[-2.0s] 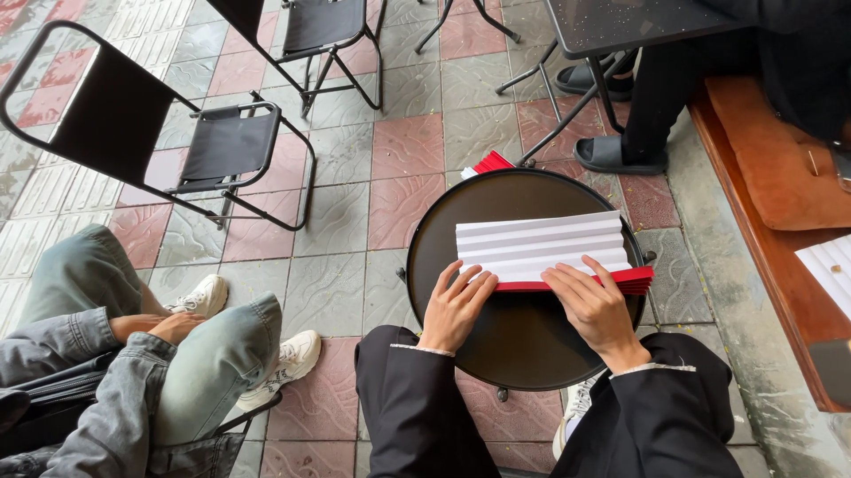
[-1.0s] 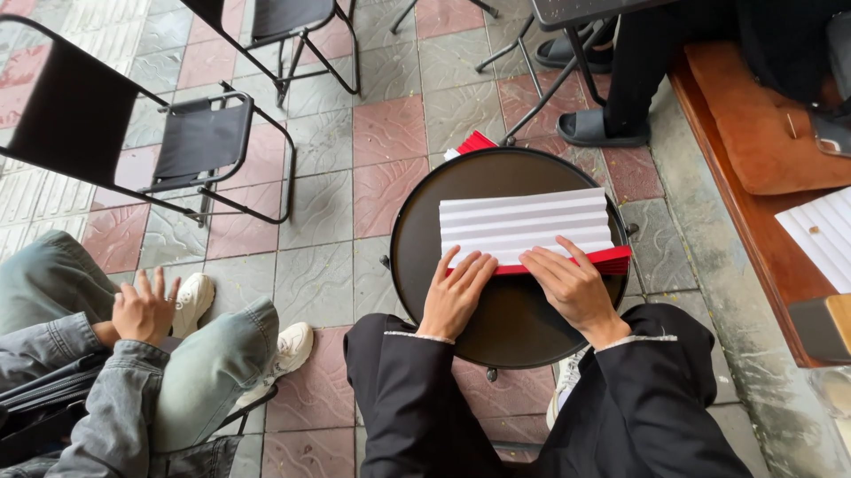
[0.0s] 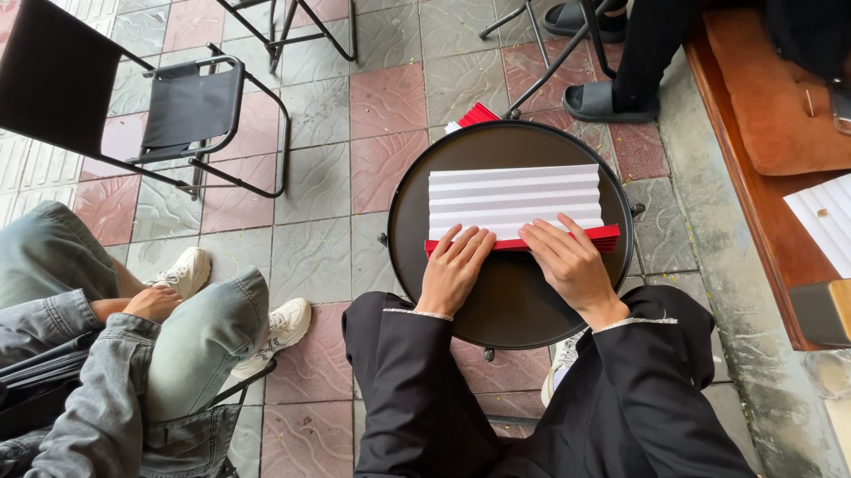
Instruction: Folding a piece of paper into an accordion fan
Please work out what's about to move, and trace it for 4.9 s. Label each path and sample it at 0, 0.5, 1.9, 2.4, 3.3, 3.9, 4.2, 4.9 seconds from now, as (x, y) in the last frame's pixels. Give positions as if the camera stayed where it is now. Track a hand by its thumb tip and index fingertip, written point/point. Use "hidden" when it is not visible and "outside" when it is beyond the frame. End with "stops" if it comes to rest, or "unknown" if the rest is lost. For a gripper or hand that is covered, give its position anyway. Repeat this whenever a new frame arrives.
red and white pleated paper: (516, 208) (526, 204) (510, 209) (508, 213) (494, 208) (494, 211) (504, 211) (490, 217)
left hand: (480, 247)/(493, 237) (479, 245)/(483, 235) (508, 266)/(501, 264) (499, 256)/(496, 264) (494, 252)/(492, 259) (494, 253)/(491, 257) (498, 256)/(499, 252) (504, 263)/(503, 260)
right hand: (530, 245)/(521, 232) (541, 239)/(530, 232) (523, 257)/(514, 253) (514, 259)/(513, 253) (536, 252)/(539, 253) (561, 252)/(559, 246) (554, 252)/(552, 251) (543, 258)/(540, 256)

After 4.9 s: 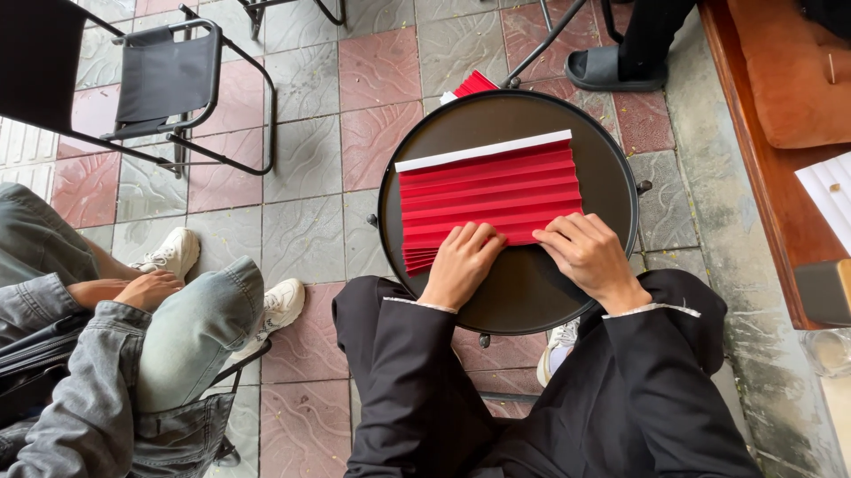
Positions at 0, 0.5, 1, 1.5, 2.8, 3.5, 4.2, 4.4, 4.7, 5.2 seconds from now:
red and white pleated paper: (488, 195) (509, 189) (507, 184) (504, 185) (504, 195) (503, 193) (475, 189) (472, 195) (470, 196) (481, 189)
left hand: (503, 244)/(501, 241) (462, 245)/(461, 235) (461, 240)/(468, 233) (496, 238)/(499, 232) (474, 243)/(474, 217) (484, 236)/(483, 217) (477, 226)/(480, 219) (502, 231)/(505, 222) (495, 230)/(503, 223) (486, 227)/(485, 215)
right hand: (543, 239)/(540, 237) (557, 239)/(557, 235) (536, 236)/(537, 232) (532, 235)/(535, 234) (551, 225)/(546, 222) (539, 229)/(539, 219) (525, 222)/(524, 213) (522, 228)/(519, 223) (548, 229)/(545, 221) (570, 223)/(563, 215)

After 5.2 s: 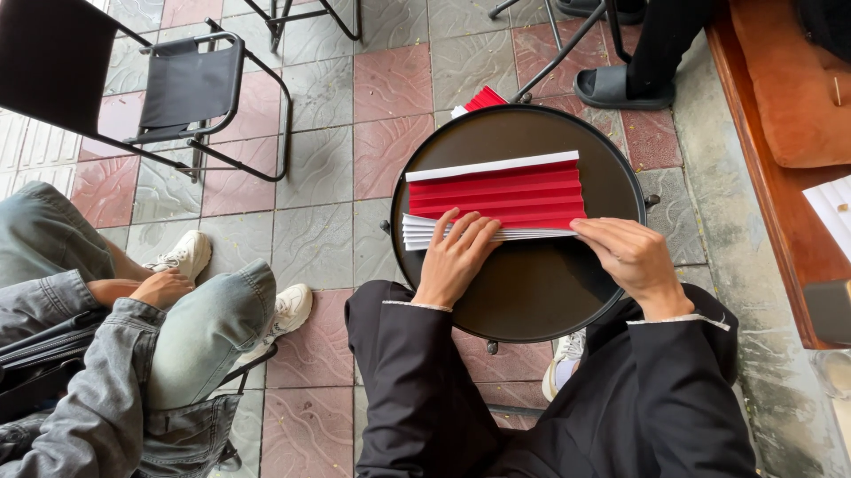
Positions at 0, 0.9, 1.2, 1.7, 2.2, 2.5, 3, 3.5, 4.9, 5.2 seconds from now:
red and white pleated paper: (493, 199) (528, 201) (539, 199) (539, 200) (562, 182) (568, 173) (499, 115) (518, 206) stops
left hand: (497, 236)/(497, 224) (509, 241)/(508, 233) (498, 241)/(495, 234) (491, 243)/(491, 238) (464, 240)/(483, 224) (493, 264)/(511, 240) (538, 272)/(533, 245) (501, 251)/(504, 248) (513, 254)/(510, 258) (540, 253)/(539, 258)
right hand: (580, 235)/(573, 226) (538, 235)/(533, 228) (547, 231)/(541, 228) (551, 230)/(546, 226) (557, 232)/(568, 216) (539, 202)/(550, 214) (561, 180)/(558, 172) (550, 243)/(546, 244) (594, 255)/(591, 250) (595, 253)/(593, 251)

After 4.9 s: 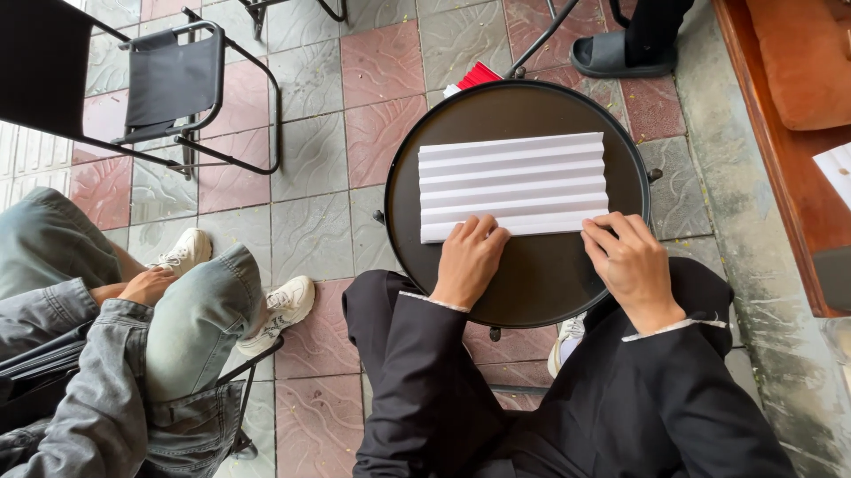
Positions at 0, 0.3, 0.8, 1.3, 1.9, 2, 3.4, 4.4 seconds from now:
left hand: (506, 235)/(502, 239) (533, 232)/(532, 237) (437, 240)/(435, 241) (478, 237)/(477, 243) (505, 232)/(498, 234) (504, 232)/(498, 234) (504, 240)/(496, 233) (476, 239)/(477, 236)
right hand: (588, 232)/(585, 227) (589, 229)/(587, 227) (585, 224)/(585, 226) (558, 230)/(558, 233) (518, 232)/(520, 233) (517, 232)/(518, 232) (514, 235)/(516, 234) (582, 235)/(574, 223)

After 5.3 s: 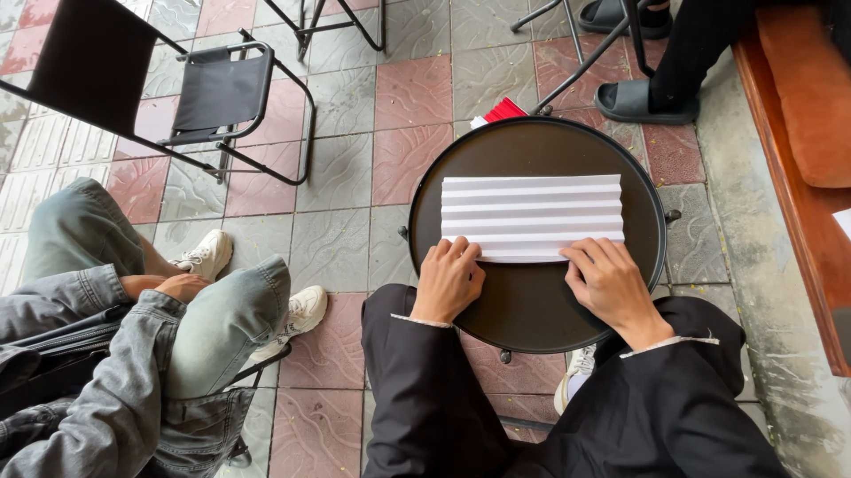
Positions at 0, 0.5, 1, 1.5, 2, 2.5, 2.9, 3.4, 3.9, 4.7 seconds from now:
red and white pleated paper: (532, 219) (538, 230) (538, 232) (515, 223) (547, 214) (517, 223) (554, 217) (550, 214) (585, 140) (538, 213)
left hand: (473, 265)/(475, 259) (494, 274)/(497, 255) (505, 260)/(502, 251) (514, 246)/(519, 242) (475, 243)/(473, 237) (497, 249)/(505, 246) (496, 247)/(498, 243) (490, 247)/(492, 240) (552, 270)/(534, 233) (500, 259)/(503, 260)
right hand: (572, 261)/(563, 254) (570, 268)/(571, 256) (565, 261)/(565, 250) (548, 250)/(543, 243) (636, 231)/(628, 226) (589, 241)/(582, 234) (567, 242)/(557, 236) (596, 229)/(594, 202) (577, 202)/(582, 200) (528, 267)/(523, 252)

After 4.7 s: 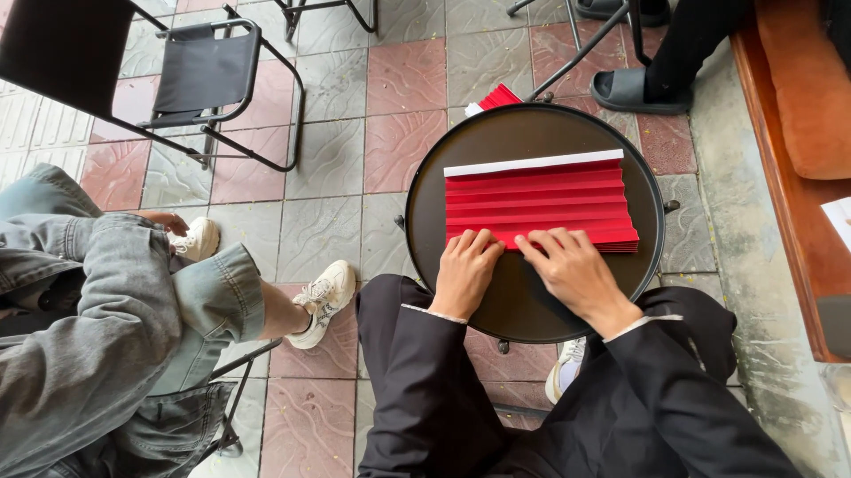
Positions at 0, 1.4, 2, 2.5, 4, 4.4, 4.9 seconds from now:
red and white pleated paper: (537, 203) (535, 208) (528, 211) (534, 211) (525, 204) (530, 212) (517, 210)
left hand: (497, 250)/(501, 251) (475, 259)/(477, 255) (586, 252)/(581, 260) (593, 257)/(580, 247) (476, 246)/(478, 239) (493, 245)/(498, 240) (509, 239)/(517, 233)
right hand: (527, 258)/(521, 243) (609, 259)/(605, 250) (607, 260)/(599, 250) (605, 254)/(598, 246) (570, 245)/(563, 237) (565, 243)/(561, 231) (538, 243)/(532, 226)

